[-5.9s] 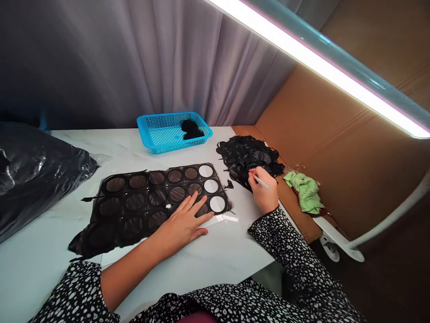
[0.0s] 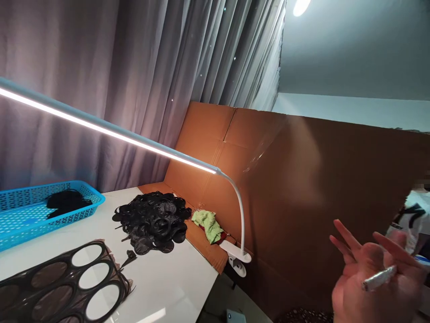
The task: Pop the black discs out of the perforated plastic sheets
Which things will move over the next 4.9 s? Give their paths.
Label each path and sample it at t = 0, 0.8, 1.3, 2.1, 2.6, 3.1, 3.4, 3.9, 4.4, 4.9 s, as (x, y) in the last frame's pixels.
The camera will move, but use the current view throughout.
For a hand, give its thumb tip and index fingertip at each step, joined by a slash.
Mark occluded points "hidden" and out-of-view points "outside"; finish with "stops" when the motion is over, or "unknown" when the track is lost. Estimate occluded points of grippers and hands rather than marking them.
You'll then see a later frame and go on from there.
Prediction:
white craft knife: (380, 278) hidden hidden (112, 296) (101, 314) outside (109, 273) (90, 287) outside (86, 263)
black disc: (54, 300) (54, 300) (54, 300) (54, 300) (54, 300) (54, 300) (54, 300) (54, 300) outside hidden
black disc: (50, 274) (50, 274) (50, 274) (50, 274) (50, 274) (50, 274) (50, 274) (50, 274) (50, 274) (37, 293)

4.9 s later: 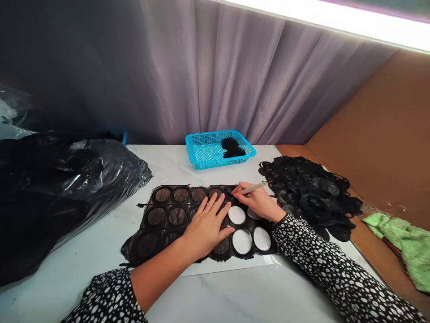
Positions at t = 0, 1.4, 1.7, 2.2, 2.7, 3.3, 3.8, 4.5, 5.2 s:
white craft knife: (251, 188) (229, 192) (230, 190) (229, 190) (263, 170) (236, 214) (236, 213) (243, 247) (241, 276)
black disc: (215, 193) (215, 193) (215, 193) (212, 196) (247, 167) hidden hidden hidden hidden
left hand: (233, 229)/(233, 205) (211, 235)/(211, 209) (211, 235)/(212, 211) (210, 235)/(212, 211) (211, 236)/(210, 211) (209, 263)/(215, 234) (209, 262)/(214, 235) (205, 309)/(220, 271) (205, 307)/(220, 271)
right hand: (236, 193)/(240, 197) (216, 197)/(219, 201) (215, 200)/(221, 203) (214, 201)/(219, 203) (242, 174)/(243, 178) (216, 224)/(223, 229) (229, 207)/(227, 211) (220, 258)/(229, 267) (220, 264)/(222, 273)

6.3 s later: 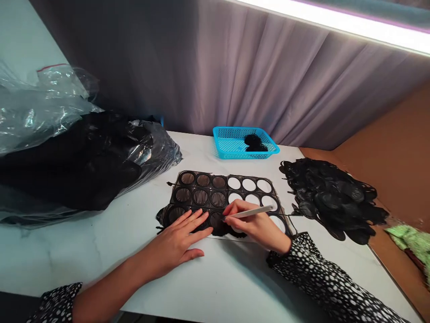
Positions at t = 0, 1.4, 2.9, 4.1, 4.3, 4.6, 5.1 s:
white craft knife: (251, 213) (238, 194) (232, 174) (213, 176) (214, 173) (214, 175) (238, 146)
black disc: (203, 180) (203, 180) (203, 180) (203, 180) (203, 180) (201, 183) (228, 155)
left hand: (203, 254)/(214, 231) (211, 232)/(217, 209) (213, 208)/(217, 191) (196, 207)/(198, 189) (196, 208)/(199, 191) (197, 208)/(199, 191) (195, 206)/(195, 187)
right hand: (229, 218)/(235, 224) (220, 200)/(224, 207) (218, 183)/(220, 187) (201, 181)/(200, 183) (200, 183)/(202, 185) (200, 185)/(204, 186) (226, 152)/(227, 155)

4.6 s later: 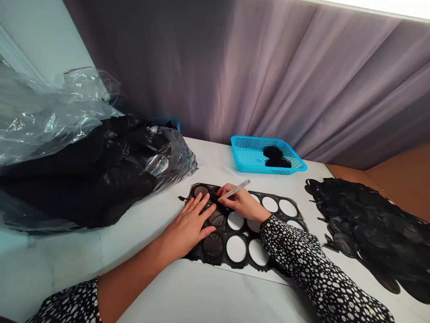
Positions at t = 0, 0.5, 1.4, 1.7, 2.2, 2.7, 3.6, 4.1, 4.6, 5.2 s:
white craft knife: (235, 190) (265, 160) (212, 186) (254, 193) (368, 210) (333, 197) (255, 206) (234, 208) (231, 229) (211, 209)
black perforated sheet: (242, 224) (242, 224) (242, 224) (242, 224) (241, 222) (235, 215) (243, 222) stops
black disc: (216, 195) (248, 167) hidden hidden hidden hidden hidden hidden hidden hidden
black disc: (200, 192) (200, 192) (200, 192) (214, 180) hidden hidden hidden hidden hidden hidden
left hand: (214, 227)/(217, 207) (213, 225)/(213, 203) (200, 227)/(201, 213) (196, 230)/(201, 213) (230, 196)/(251, 199) (315, 276)/(312, 271) (209, 242)/(215, 228) (209, 250)/(214, 231) (209, 250)/(215, 230) (193, 250)/(193, 231)
right hand: (219, 200)/(223, 203) (250, 165)/(251, 169) (198, 199)/(201, 200) (219, 180)/(217, 184) (322, 206)/(324, 217) (310, 196)/(307, 200) (235, 216)/(240, 219) (217, 222)/(220, 221) (224, 215)/(223, 219) (197, 221)/(197, 225)

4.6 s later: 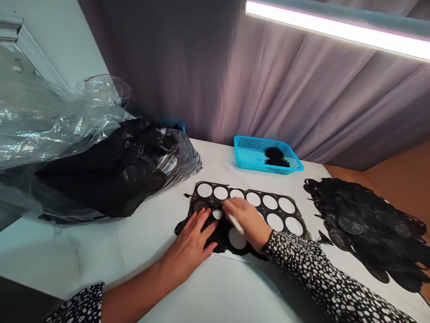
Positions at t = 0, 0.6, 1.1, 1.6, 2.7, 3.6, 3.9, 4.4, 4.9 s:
white craft knife: (234, 222) (216, 203) (216, 203) (202, 232) outside outside outside (428, 234) outside
black disc: hidden hidden hidden hidden (389, 230) (400, 234) (364, 227) (354, 235) (367, 249)
left hand: (214, 240)/(219, 223) (200, 239)/(200, 223) (199, 239)/(203, 225) (196, 236)/(198, 226) (220, 199)/(226, 197) (340, 225)/(341, 213) (361, 224)/(349, 224) (368, 230)/(367, 228) (371, 242)/(352, 243)
right hand: (228, 209)/(226, 212) (203, 214)/(204, 217) (201, 215)/(204, 217) (196, 222)/(194, 220) (408, 226)/(400, 230) (410, 223)/(406, 233) (410, 227)/(409, 238) (394, 228)/(392, 239) (395, 238)/(388, 246)

